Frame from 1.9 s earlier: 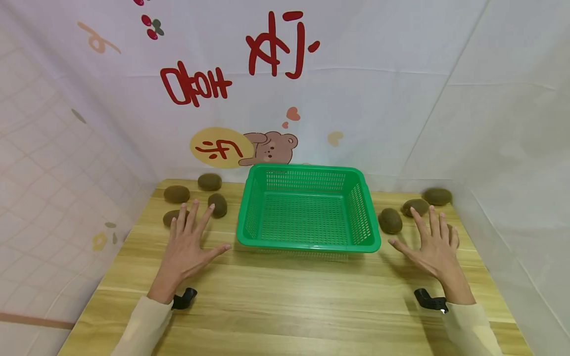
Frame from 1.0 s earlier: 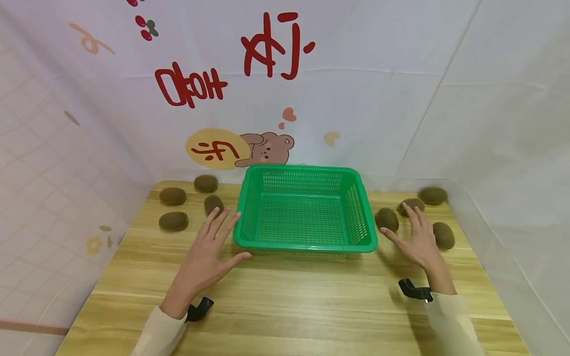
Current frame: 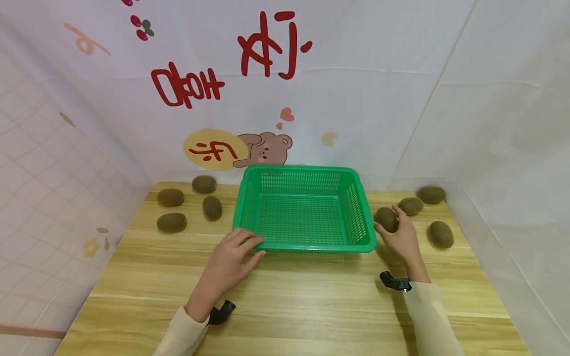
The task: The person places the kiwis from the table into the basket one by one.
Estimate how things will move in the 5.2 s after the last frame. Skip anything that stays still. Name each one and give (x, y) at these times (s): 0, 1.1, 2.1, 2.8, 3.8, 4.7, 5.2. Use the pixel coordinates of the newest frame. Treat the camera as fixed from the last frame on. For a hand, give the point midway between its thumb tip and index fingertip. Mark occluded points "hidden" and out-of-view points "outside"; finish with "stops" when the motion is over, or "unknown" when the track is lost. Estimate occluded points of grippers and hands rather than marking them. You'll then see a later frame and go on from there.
brown kiwi: (386, 220) (386, 222) (391, 214) (382, 208) (357, 211) (287, 218) (287, 218)
right hand: (388, 215) (389, 218) (391, 213) (383, 205) (357, 209) (369, 208) (384, 205)

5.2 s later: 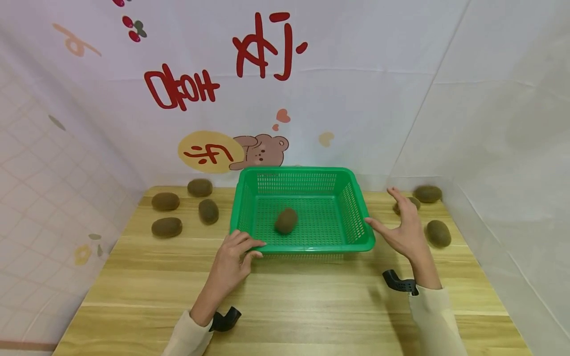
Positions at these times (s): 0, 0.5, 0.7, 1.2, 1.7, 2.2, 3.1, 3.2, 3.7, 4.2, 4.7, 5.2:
brown kiwi: (437, 233) (437, 233) (437, 233) (437, 233) (437, 233) (437, 233) (439, 231) (438, 229) (433, 222) (432, 217) (418, 211) (407, 208)
right hand: (381, 205) (398, 202) (405, 202) (428, 205) (441, 215) (445, 223) (442, 227) (440, 225) (434, 220) (431, 213) (418, 207) (405, 206)

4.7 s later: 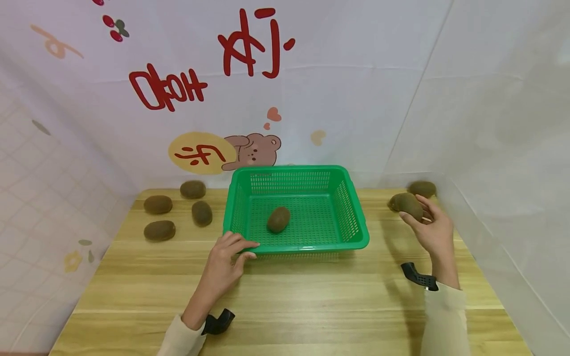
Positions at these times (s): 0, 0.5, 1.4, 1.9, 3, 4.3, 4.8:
brown kiwi: (409, 207) (396, 204) (372, 203) (355, 209) (286, 211) stops
right hand: (412, 204) (399, 202) (373, 202) (358, 207) (351, 210) (388, 195) (397, 193)

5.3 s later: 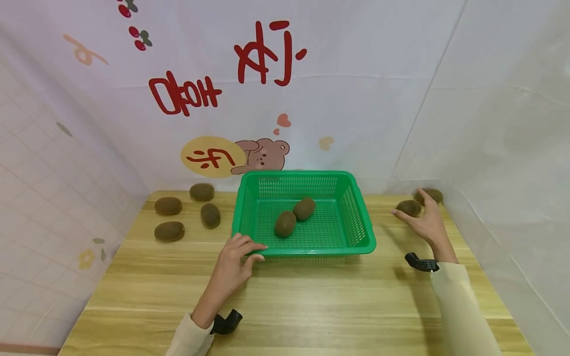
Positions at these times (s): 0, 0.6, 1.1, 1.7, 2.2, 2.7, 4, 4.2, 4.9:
brown kiwi: (409, 208) (409, 208) (409, 208) (407, 208) (406, 208) (401, 206) (382, 200) (378, 201) (360, 205)
right hand: (411, 200) (412, 203) (413, 205) (412, 205) (409, 204) (404, 203) (384, 200) (380, 200) (361, 204)

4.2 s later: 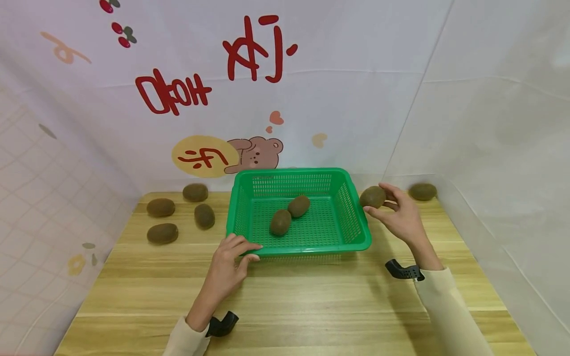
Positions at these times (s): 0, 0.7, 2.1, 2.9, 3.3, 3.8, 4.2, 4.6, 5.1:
brown kiwi: (372, 198) (355, 203) (328, 206) stops
right hand: (375, 197) (356, 201) (347, 205) (368, 197) (383, 193) (403, 192) (411, 192) (423, 192) (428, 189)

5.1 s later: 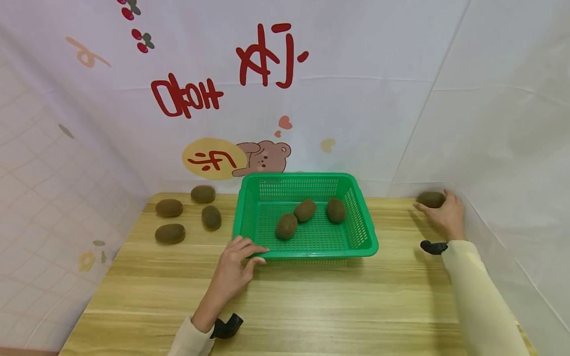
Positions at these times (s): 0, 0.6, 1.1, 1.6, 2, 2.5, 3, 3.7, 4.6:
brown kiwi: (431, 200) (430, 200) (431, 204) (429, 201) (426, 199) (421, 199) (410, 198) (395, 199) (371, 205)
right hand: (435, 196) (429, 199) (434, 200) (432, 198) (430, 195) (424, 196) (413, 195) (397, 198) (374, 204)

